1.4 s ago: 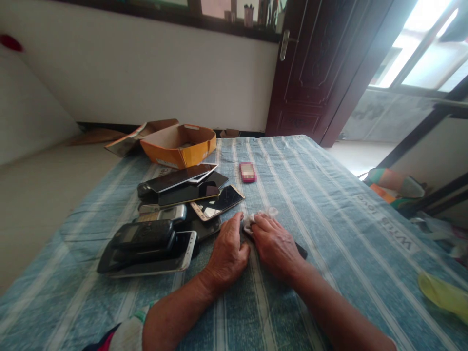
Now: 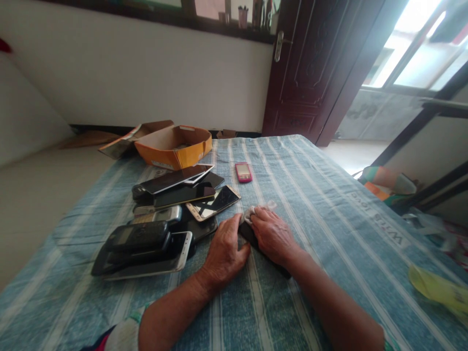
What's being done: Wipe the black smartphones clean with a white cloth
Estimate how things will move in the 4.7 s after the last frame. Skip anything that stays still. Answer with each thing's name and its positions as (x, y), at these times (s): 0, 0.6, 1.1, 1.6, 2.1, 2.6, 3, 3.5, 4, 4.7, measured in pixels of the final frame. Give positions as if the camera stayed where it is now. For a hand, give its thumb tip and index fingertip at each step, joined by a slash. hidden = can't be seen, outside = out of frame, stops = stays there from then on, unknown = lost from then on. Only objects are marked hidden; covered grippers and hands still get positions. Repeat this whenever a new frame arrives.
white cloth: (257, 210) (256, 213) (252, 215) (254, 212) (257, 212) (250, 215) (251, 213) (251, 214) (251, 215) (261, 227)
left hand: (243, 241)/(245, 215) (250, 244)/(248, 217) (249, 245)/(247, 216) (252, 245)/(247, 217) (252, 246)/(246, 217) (248, 244)/(244, 215) (249, 244)/(245, 215) (248, 245)/(245, 215) (251, 244)/(246, 216) (254, 247)/(248, 217)
right hand: (253, 226)/(247, 224) (252, 229)/(246, 225) (252, 230)/(245, 227) (253, 226)/(248, 223) (255, 225)/(250, 223) (244, 233)/(237, 231) (247, 229)/(241, 227) (246, 229)/(240, 228) (249, 228)/(244, 228) (263, 240)/(256, 235)

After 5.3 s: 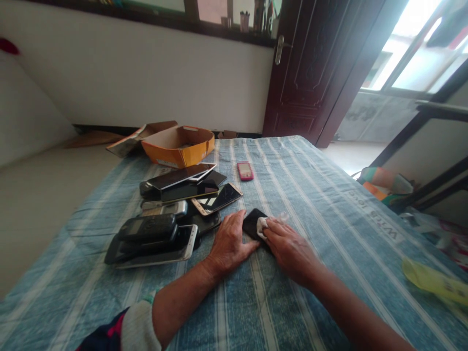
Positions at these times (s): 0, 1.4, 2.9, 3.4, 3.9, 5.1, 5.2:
white cloth: (263, 226) (256, 221) (266, 230) (258, 221) (272, 236) (271, 233) (265, 226)
right hand: (267, 239)/(258, 233) (258, 234)/(252, 235) (270, 242)/(260, 238) (263, 235)/(254, 229) (278, 251)/(267, 242) (275, 244)/(265, 236) (268, 238)/(259, 231)

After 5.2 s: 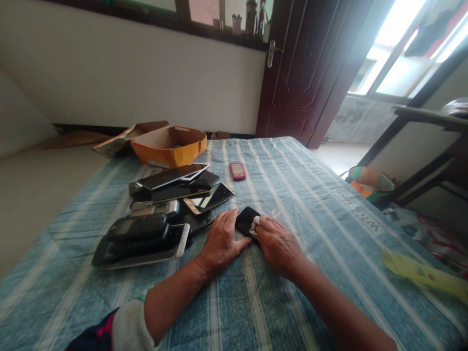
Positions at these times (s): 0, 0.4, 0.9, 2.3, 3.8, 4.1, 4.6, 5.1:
black smartphone: (257, 230) (258, 229) (263, 227) (263, 231) (257, 223) stops
white cloth: (257, 224) (258, 229) (254, 231) (287, 233) (275, 214) (276, 216) (274, 214) (271, 217)
left hand: (248, 238)/(243, 212) (245, 236)/(243, 212) (236, 220)/(237, 206) (254, 239)/(256, 205) (255, 234)/(239, 204) (256, 232)/(239, 205) (255, 233)/(242, 207) (251, 235)/(243, 207)
right hand: (259, 236)/(251, 230) (261, 243)/(251, 236) (253, 251)/(243, 243) (289, 243)/(280, 235) (273, 219)/(268, 218) (275, 225)/(270, 227) (274, 225)/(268, 220) (271, 228)/(263, 220)

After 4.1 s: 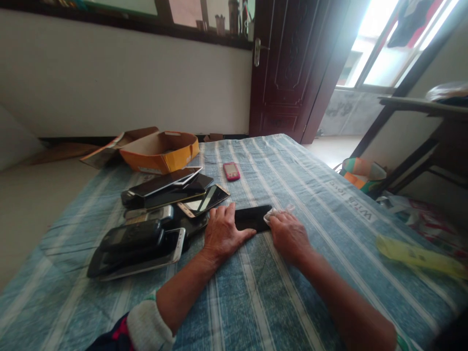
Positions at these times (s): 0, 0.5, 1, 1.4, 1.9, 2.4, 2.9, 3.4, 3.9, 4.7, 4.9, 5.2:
black smartphone: (252, 219) (252, 219) (252, 220) (249, 219) (253, 220) (251, 220) (251, 220) (251, 220) (252, 219) (258, 221) (259, 224) (257, 227)
white cloth: (272, 214) (269, 212) (267, 214) (256, 215) (252, 218) (256, 216) (255, 217) (274, 211) (275, 212) (281, 207) stops
left hand: (252, 231)/(235, 205) (252, 231)/(238, 207) (249, 234)/(239, 207) (246, 231)/(238, 208) (242, 215)/(235, 206) (237, 209)/(236, 209) (236, 214)/(235, 207) (241, 226)/(235, 209) (241, 235)/(238, 209) (243, 234)/(248, 204) (244, 238)/(249, 209) (241, 228)/(240, 212)
right hand: (272, 222)/(267, 225) (270, 222)/(264, 218) (268, 226)/(260, 218) (257, 228)/(247, 221) (246, 238)/(236, 229) (256, 230)/(249, 221) (254, 233)/(245, 225) (277, 221)/(268, 216) (278, 219)/(269, 216) (283, 207)/(277, 200) (282, 209)/(278, 203) (282, 210)/(279, 206)

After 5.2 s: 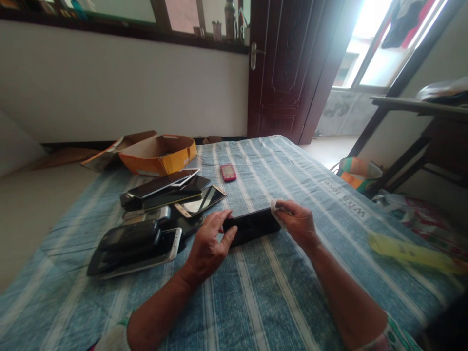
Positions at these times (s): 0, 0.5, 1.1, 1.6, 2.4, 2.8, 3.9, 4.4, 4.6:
black smartphone: (252, 226) (251, 223) (255, 225) (259, 233) (260, 236) (260, 237) (260, 241) (258, 236) (260, 232)
white cloth: (276, 208) (276, 206) (281, 205) (280, 208) (280, 209) (280, 210) (283, 209) (283, 208) (289, 205)
left hand: (235, 227)/(234, 211) (232, 222)/(236, 223) (237, 232)/(241, 232) (246, 254)/(252, 248) (253, 262)/(259, 259) (253, 262)/(258, 261) (256, 266)/(262, 266) (252, 259)/(255, 254) (249, 251)/(252, 246)
right hand: (276, 210)/(273, 206) (276, 208)/(274, 204) (284, 205)/(280, 199) (279, 205)/(279, 202) (282, 207)/(281, 202) (282, 207)/(280, 202) (285, 205)/(281, 200) (286, 204)/(282, 199) (292, 201)/(288, 195)

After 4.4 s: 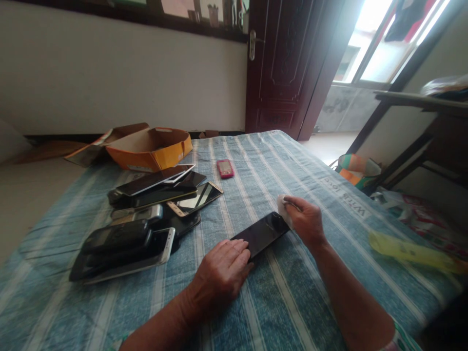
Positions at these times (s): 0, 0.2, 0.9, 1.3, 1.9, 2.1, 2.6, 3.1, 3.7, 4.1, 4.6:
black smartphone: (257, 237) (259, 232) (257, 225) (258, 224) (258, 225) (258, 225) (259, 225) (260, 230) (260, 230) (256, 220) (252, 221)
left hand: (250, 261)/(253, 255) (247, 253)/(250, 247) (241, 240)/(242, 233) (242, 239)/(242, 233) (243, 241)/(244, 235) (243, 241)/(244, 235) (244, 242)/(246, 236) (249, 251)/(251, 245) (248, 250)/(251, 243) (239, 236)/(243, 233) (235, 230)/(239, 230)

